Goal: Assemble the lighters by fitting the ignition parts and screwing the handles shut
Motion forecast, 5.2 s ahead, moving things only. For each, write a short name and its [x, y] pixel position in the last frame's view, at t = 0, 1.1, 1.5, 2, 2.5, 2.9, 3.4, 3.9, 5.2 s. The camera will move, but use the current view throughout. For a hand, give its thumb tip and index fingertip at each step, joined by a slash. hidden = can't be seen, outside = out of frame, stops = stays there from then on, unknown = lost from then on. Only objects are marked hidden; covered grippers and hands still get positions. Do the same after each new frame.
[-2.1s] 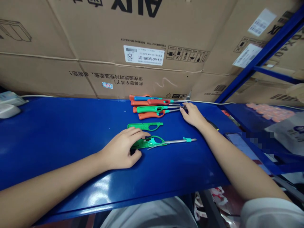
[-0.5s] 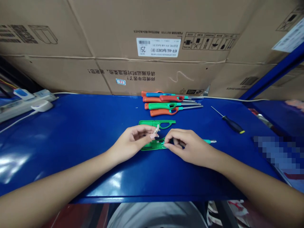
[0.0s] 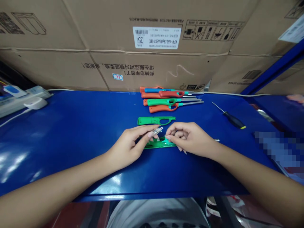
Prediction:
clear lighter fuel tank: [154, 132] [152, 138] [152, 139] [152, 140] [152, 141] [151, 139] stops
left hand: [154, 134]/[160, 128] [157, 140]/[162, 136] [157, 141]/[162, 136] [157, 142]/[163, 137] [158, 144]/[164, 137] [158, 142]/[160, 137] stops
right hand: [167, 139]/[168, 138] [166, 140]/[164, 142] [166, 139]/[166, 141] [165, 139]/[165, 142] [166, 140]/[165, 144] [166, 137]/[166, 139] stops

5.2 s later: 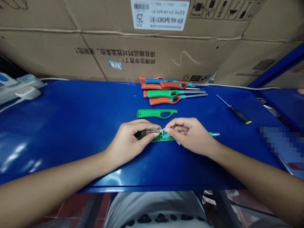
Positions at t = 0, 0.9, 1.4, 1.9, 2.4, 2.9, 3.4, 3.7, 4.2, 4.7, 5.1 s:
green lighter body with metal nozzle: [164, 137] [164, 137] [164, 137] [163, 135] [163, 136] [162, 136] [160, 136] [160, 136] [158, 136] [164, 134] [164, 134]
left hand: [159, 134]/[162, 130] [158, 134]/[161, 129] [158, 134]/[161, 129] [152, 138]/[157, 134] [152, 137]/[155, 135] [153, 137]/[156, 134] [152, 136]/[153, 137] [150, 137]/[151, 137] [150, 137]/[151, 136] [154, 138]/[158, 134] [156, 138]/[162, 136]
right hand: [164, 132]/[166, 134] [165, 131]/[165, 133] [165, 131]/[164, 134] [167, 136]/[161, 127] [167, 140]/[160, 132] [167, 140]/[160, 132] [167, 149]/[155, 137] [167, 150]/[156, 136] [166, 150]/[155, 137] [175, 135]/[173, 136] [171, 136]/[171, 136]

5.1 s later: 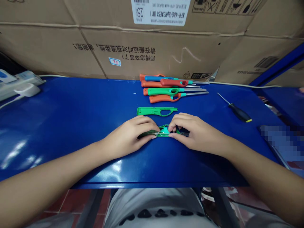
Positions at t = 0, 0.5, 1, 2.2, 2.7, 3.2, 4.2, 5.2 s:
left hand: [155, 135]/[162, 133] [156, 135]/[158, 131] [156, 135]/[157, 131] [156, 135]/[158, 131] [155, 135]/[163, 133] [155, 135]/[160, 130] [157, 133]/[159, 128] [153, 122]/[158, 109]
right hand: [171, 134]/[171, 134] [169, 133]/[170, 134] [172, 135]/[172, 137] [175, 132]/[176, 136] [182, 130]/[179, 132] [181, 133]/[183, 135] [177, 128]/[182, 130] [178, 107]/[182, 110]

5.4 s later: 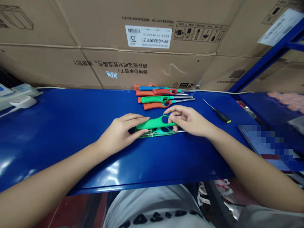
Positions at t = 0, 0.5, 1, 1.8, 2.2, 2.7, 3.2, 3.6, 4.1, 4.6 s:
green lighter body with metal nozzle: [159, 134] [157, 135] [156, 135] [156, 135] [156, 134] [155, 127] [157, 128] [156, 130] [158, 134] [161, 133]
green handle cover half: [154, 124] [153, 131] [153, 132] [152, 132] [153, 132] [152, 125] [153, 128] [153, 129] [153, 133] [155, 133]
left hand: [147, 130]/[150, 120] [143, 137]/[149, 131] [145, 136]/[148, 131] [143, 138]/[146, 131] [147, 136]/[149, 132] [143, 130]/[144, 126] [147, 134]/[148, 132] [152, 130]/[146, 140] [153, 139]/[156, 134] [150, 141]/[155, 135]
right hand: [167, 119]/[165, 116] [164, 136]/[159, 127] [163, 136]/[159, 128] [163, 137]/[159, 128] [164, 136]/[160, 133] [168, 128]/[169, 126] [168, 127]/[166, 126] [162, 135]/[159, 125] [159, 140]/[157, 130] [164, 137]/[164, 134]

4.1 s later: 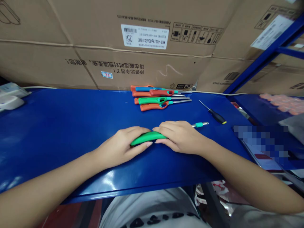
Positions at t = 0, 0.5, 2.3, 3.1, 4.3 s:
green lighter body with metal nozzle: [155, 137] [158, 136] [157, 130] [159, 133] [168, 140]
green handle cover half: [150, 136] [152, 135] [151, 129] [155, 133] [164, 140]
black and yellow screwdriver: [214, 114] [214, 114] [213, 113] [148, 111] [171, 102]
left hand: [150, 142]/[152, 137] [147, 144]/[151, 137] [142, 135]/[143, 125] [147, 141]/[149, 130] [154, 150]/[159, 138]
right hand: [156, 143]/[154, 132] [162, 139]/[161, 136] [209, 115]/[214, 112] [147, 113]/[144, 113] [181, 80]/[176, 96]

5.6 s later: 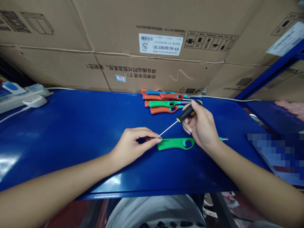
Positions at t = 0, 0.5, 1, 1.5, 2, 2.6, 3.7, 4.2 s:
green lighter body with metal nozzle: [181, 144] [181, 144] [180, 144] [179, 144] [178, 144] [174, 144] stops
black and yellow screwdriver: [182, 117] [185, 118] [189, 125] [190, 119] [183, 125] [183, 132] [179, 128] [178, 128]
left hand: [160, 140]/[161, 141] [160, 142]/[161, 142] [162, 147]/[161, 148] [164, 156]/[167, 139] [161, 151]/[167, 140] stops
right hand: [191, 99]/[186, 110] [193, 103]/[186, 112] [191, 124]/[189, 112] [183, 124]/[198, 96] [176, 132]/[191, 105] [174, 141]/[186, 115] [170, 138]/[185, 112] [171, 138]/[178, 107]

